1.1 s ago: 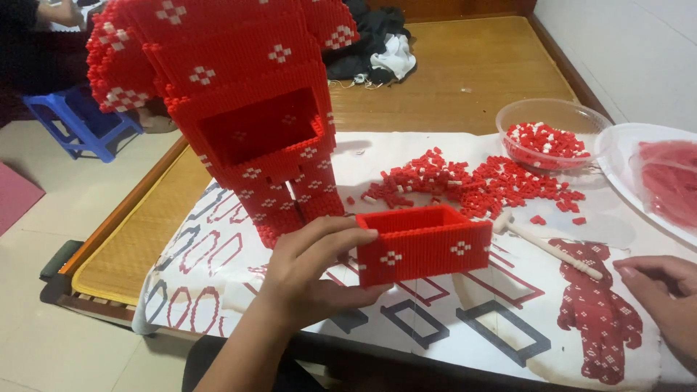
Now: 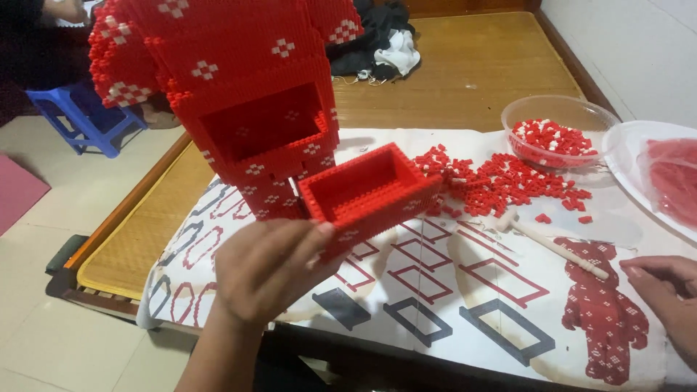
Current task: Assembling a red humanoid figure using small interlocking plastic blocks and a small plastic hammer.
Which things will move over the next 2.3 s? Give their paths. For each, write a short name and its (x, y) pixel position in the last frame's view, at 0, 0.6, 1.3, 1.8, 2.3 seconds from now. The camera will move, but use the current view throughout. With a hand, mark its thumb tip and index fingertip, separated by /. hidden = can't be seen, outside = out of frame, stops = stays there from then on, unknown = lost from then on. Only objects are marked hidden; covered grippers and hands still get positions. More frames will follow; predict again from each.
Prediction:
red block drawer with white flower pattern: (368, 199) (302, 172) (282, 154) (269, 134) (265, 129)
left hand: (348, 244)/(327, 230) (282, 220)/(243, 201) (259, 202)/(213, 165) (253, 165)/(201, 131) (248, 161)/(153, 120)

